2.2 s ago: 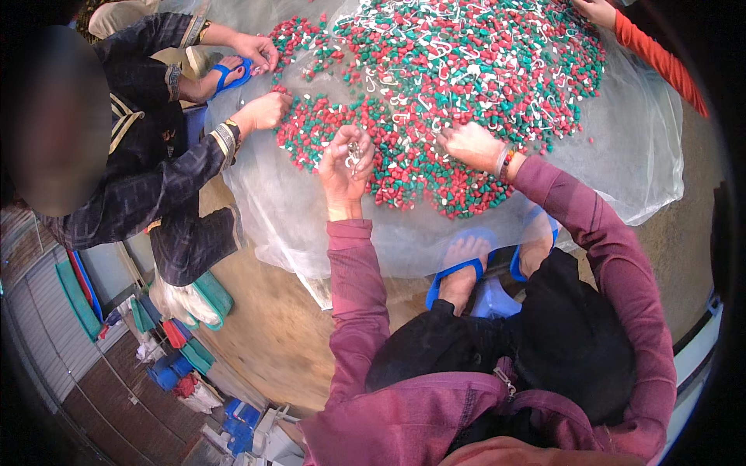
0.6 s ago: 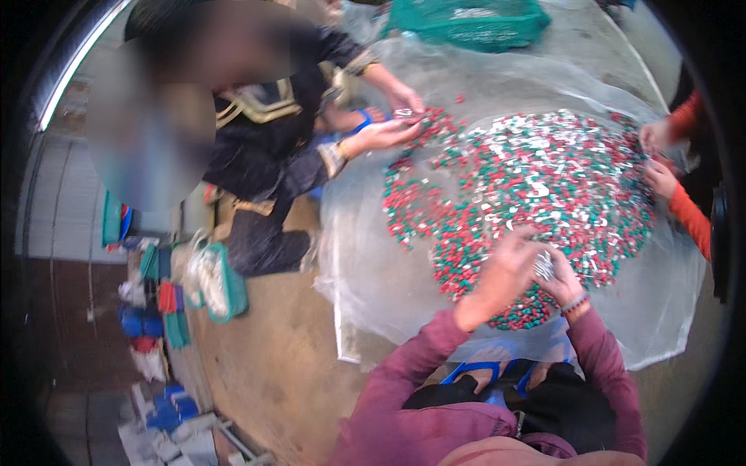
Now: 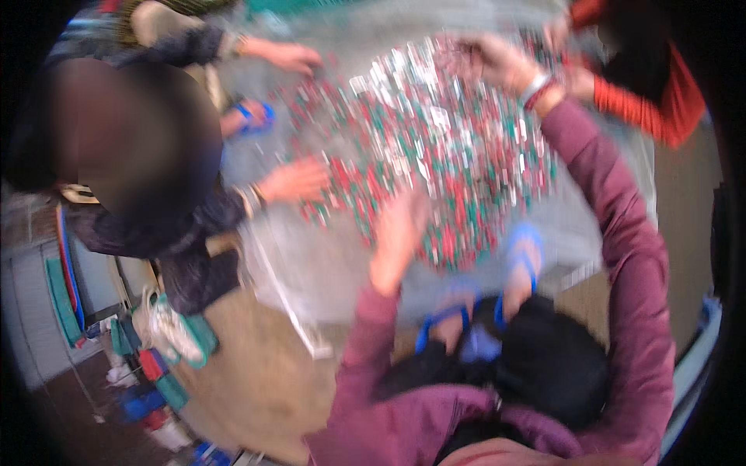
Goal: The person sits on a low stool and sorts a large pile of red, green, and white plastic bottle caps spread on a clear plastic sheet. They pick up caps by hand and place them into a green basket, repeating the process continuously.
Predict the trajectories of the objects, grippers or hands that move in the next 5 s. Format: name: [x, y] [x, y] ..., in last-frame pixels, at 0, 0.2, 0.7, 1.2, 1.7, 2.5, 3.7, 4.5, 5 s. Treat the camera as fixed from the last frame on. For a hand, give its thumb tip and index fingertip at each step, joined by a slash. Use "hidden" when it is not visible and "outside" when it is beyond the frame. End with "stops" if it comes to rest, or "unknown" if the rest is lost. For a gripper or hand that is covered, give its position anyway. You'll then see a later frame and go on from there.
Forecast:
translucent white mesh sheet: [431, 146] [431, 146] [431, 146] [431, 146] [441, 158] [448, 168] stops
left hand: [418, 204]/[414, 192] [395, 208]/[390, 201] [431, 232]/[430, 222] [429, 220]/[424, 203] [428, 217]/[428, 207] [436, 274]/[428, 257] [408, 211]/[402, 205] [419, 196]/[406, 198] [421, 197]/[414, 201]
right hand: [454, 30]/[437, 35] [491, 94]/[476, 95] [477, 181]/[465, 185] [496, 275]/[486, 259] [512, 270]/[498, 263] [505, 253]/[501, 246] [445, 203]/[442, 199] [441, 138]/[432, 138] [454, 209]/[452, 203]

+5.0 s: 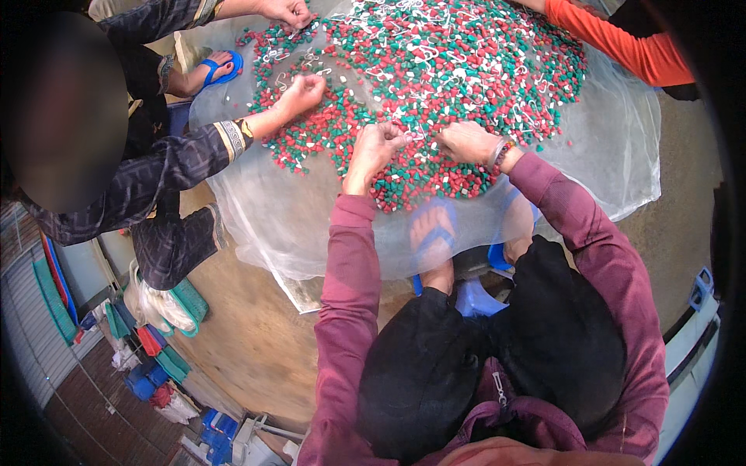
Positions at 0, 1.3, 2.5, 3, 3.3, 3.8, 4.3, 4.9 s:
handful of white plastic hooks: [408, 136] [390, 151] hidden [413, 137] [404, 141] [385, 148] [430, 160] [478, 176]
left hand: [409, 136]/[401, 141] [393, 142]/[397, 138] [405, 131]/[392, 127] [419, 145]/[411, 141] [407, 137]/[406, 145] [383, 120]/[390, 136] [439, 140]/[428, 136] [481, 169]/[481, 154]
right hand: [447, 150]/[444, 144] [535, 112]/[534, 132] [452, 144]/[450, 138] [453, 146]/[453, 134] [454, 145]/[449, 132] [456, 119]/[457, 134] [552, 116]/[544, 131] [468, 139]/[448, 144]

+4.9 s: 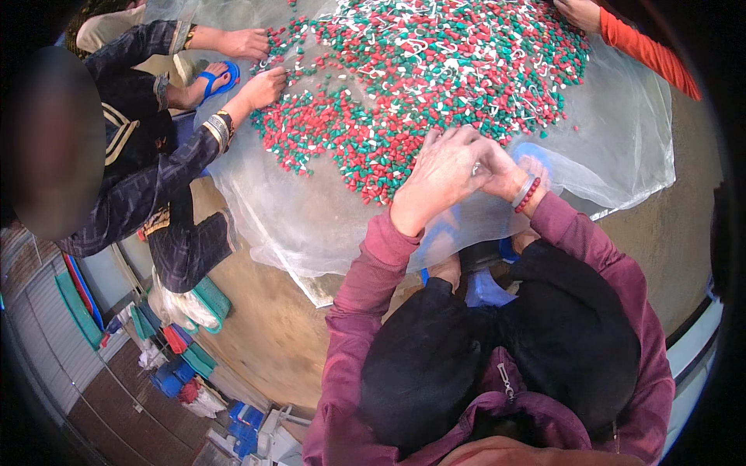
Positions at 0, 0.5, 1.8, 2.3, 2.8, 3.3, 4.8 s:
handful of white plastic hooks: [478, 169] [501, 144] [481, 160] [494, 161] [494, 167] hidden [493, 155]
left hand: [478, 163]/[477, 147] [383, 127]/[383, 122] [423, 135]/[417, 116] [394, 114]/[396, 106] [386, 121]/[371, 116] [375, 124]/[369, 117] [383, 99]/[378, 97]
right hand: [467, 130]/[447, 137] [494, 116]/[483, 122] [479, 147]/[460, 151] [487, 135]/[488, 148] [470, 135]/[485, 157] [418, 108]/[415, 104] [481, 122]/[487, 138]

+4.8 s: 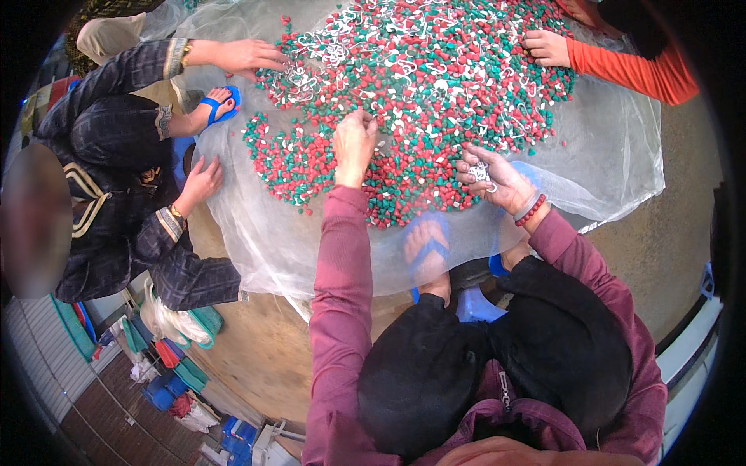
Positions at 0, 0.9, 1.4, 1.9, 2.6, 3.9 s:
handful of white plastic hooks: [481, 175] [482, 163] [469, 161] [455, 159] [478, 161] hidden
left hand: [374, 120]/[368, 118] [392, 155]/[391, 149] [369, 162]/[366, 150] [377, 168]/[368, 140] [386, 136]/[383, 126] [349, 164]/[356, 154]
right hand: [470, 143]/[475, 159] [471, 141]/[452, 143] [413, 160]/[412, 150] [441, 139]/[435, 147] [462, 137]/[454, 144] [442, 141]/[438, 128]

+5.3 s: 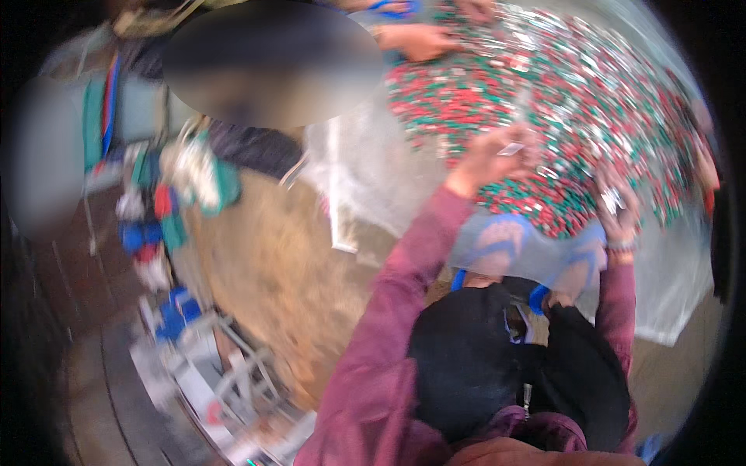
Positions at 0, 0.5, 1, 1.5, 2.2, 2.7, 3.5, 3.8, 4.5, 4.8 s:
handful of white plastic hooks: [613, 200] [608, 210] [595, 207] [575, 199] hidden hidden hidden hidden hidden hidden
left hand: [508, 136]/[523, 140] [546, 171]/[547, 166] [567, 170]/[556, 163] [581, 182]/[587, 170] [522, 147]/[523, 135] [566, 223]/[574, 218] [546, 223]/[576, 215] [547, 209]/[560, 208] [490, 114]/[496, 104] [502, 137]/[507, 103]
right hand: [611, 186]/[609, 171] [614, 188]/[606, 185] [612, 186]/[590, 174] [584, 182]/[573, 180] unknown

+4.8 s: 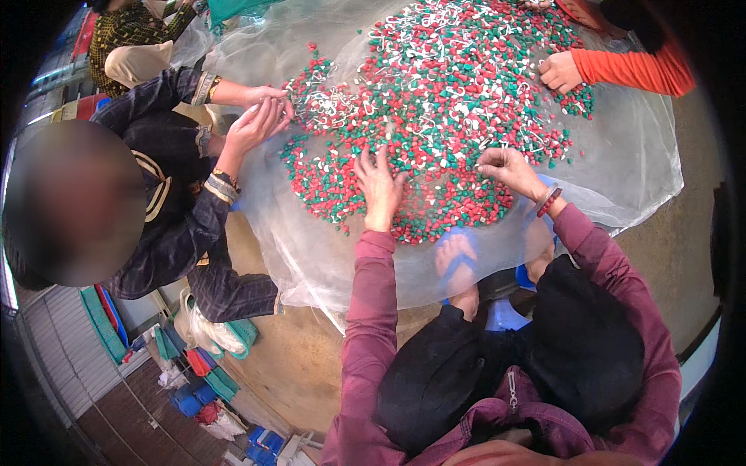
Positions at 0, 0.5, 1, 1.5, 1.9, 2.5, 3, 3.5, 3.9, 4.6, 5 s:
few white plastic hooks: hidden hidden hidden hidden hidden [426, 162] [430, 148] hidden hidden [449, 173] hidden
left hand: [403, 174]/[385, 145] [431, 149]/[426, 128] [410, 156]/[406, 136] [388, 157]/[384, 144] [428, 163]/[421, 146] [423, 158]/[427, 163] [452, 164]/[440, 159] [445, 171]/[455, 170] [475, 185]/[475, 181] [454, 153]/[463, 162] [479, 175]/[472, 168]
right hand: [481, 169]/[480, 166] [549, 118]/[530, 105] [560, 117]/[546, 110] [513, 152]/[514, 138] [500, 157]/[496, 135] [481, 156]/[478, 154] [497, 159]/[491, 164] [501, 157]/[502, 160] [518, 147]/[510, 146] [530, 143]/[535, 164] [517, 171]/[514, 161]

